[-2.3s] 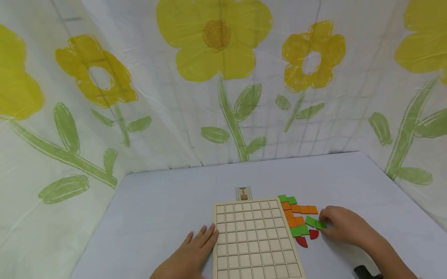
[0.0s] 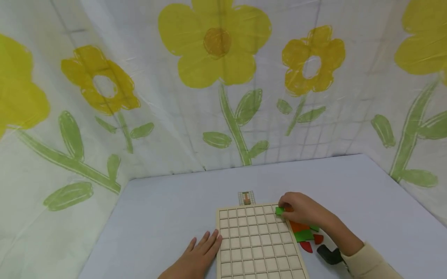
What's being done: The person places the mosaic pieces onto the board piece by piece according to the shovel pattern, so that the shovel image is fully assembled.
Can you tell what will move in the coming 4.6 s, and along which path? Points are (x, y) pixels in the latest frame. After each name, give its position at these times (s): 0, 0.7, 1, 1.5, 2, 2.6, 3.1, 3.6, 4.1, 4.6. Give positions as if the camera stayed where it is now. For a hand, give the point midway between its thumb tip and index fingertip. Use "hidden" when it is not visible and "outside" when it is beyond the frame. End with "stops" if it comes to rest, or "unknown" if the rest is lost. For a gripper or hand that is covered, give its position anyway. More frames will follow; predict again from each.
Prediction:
green square tile: (279, 211) (272, 211) (268, 210) (262, 209) (257, 209) (252, 209) (248, 209) (243, 210) stops
right hand: (276, 213) (269, 212) (266, 212) (260, 212) (255, 211) (251, 211) (250, 210) (242, 214) (239, 215) (242, 216)

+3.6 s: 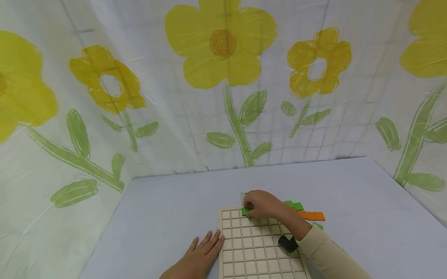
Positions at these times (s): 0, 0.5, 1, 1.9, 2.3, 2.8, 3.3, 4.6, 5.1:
green square tile: (288, 203) (288, 203) (288, 203) (288, 203) (288, 203) (288, 204) (290, 204) (278, 204) (270, 206)
right hand: (245, 215) (241, 216) (245, 216) (287, 201) (290, 205) (289, 204) (289, 202) (277, 202) (269, 203)

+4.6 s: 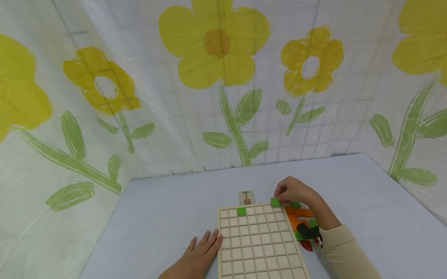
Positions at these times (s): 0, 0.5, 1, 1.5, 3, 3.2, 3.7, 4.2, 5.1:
green square tile: (275, 202) (267, 204) (259, 206) (253, 208) stops
right hand: (274, 200) (266, 202) (258, 204) (252, 205) (252, 210) (265, 203) (295, 204) (296, 204) (292, 199)

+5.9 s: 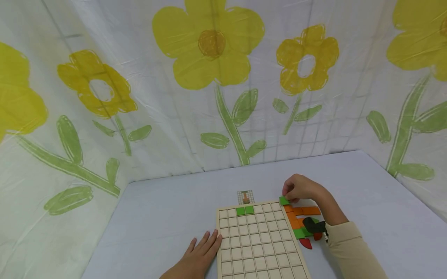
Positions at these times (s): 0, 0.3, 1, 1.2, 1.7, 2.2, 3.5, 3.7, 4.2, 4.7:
green square tile: (284, 201) (280, 202) (271, 203) (268, 204) (263, 206) (259, 208) stops
orange square tile: (307, 211) (307, 211) (307, 211) (307, 211) (307, 211) (307, 211) (307, 211) (307, 211) (294, 200) (292, 200)
orange square tile: (298, 211) (298, 211) (298, 211) (298, 211) (298, 211) (298, 211) (298, 211) (298, 211) (289, 193) (287, 192)
right hand: (283, 199) (279, 200) (270, 201) (267, 201) (262, 204) (258, 205) (308, 206) (310, 209) (296, 204) (295, 201)

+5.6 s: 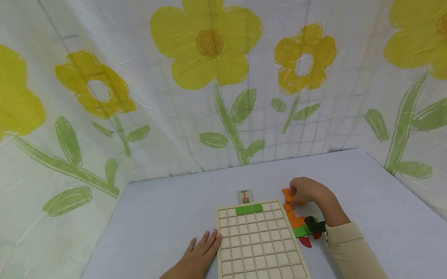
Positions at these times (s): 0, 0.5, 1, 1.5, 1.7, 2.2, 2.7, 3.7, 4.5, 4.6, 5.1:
orange square tile: (288, 198) (284, 200) (278, 202) (274, 205) (272, 205) (264, 210) (254, 214) (251, 217) stops
right hand: (292, 202) (286, 203) (280, 205) (275, 207) (274, 207) (265, 212) (256, 218) (252, 220) (288, 191) (289, 191) (286, 194)

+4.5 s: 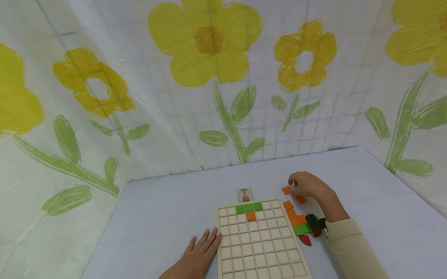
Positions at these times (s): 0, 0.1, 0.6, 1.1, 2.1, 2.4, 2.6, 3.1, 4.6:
orange square tile: (286, 190) (286, 190) (287, 190) (285, 191) (279, 195) (276, 199) (281, 199) (281, 202) (257, 220)
right hand: (287, 189) (289, 189) (286, 192) (283, 194) (279, 199) (277, 201) (279, 200) (281, 203) (256, 224)

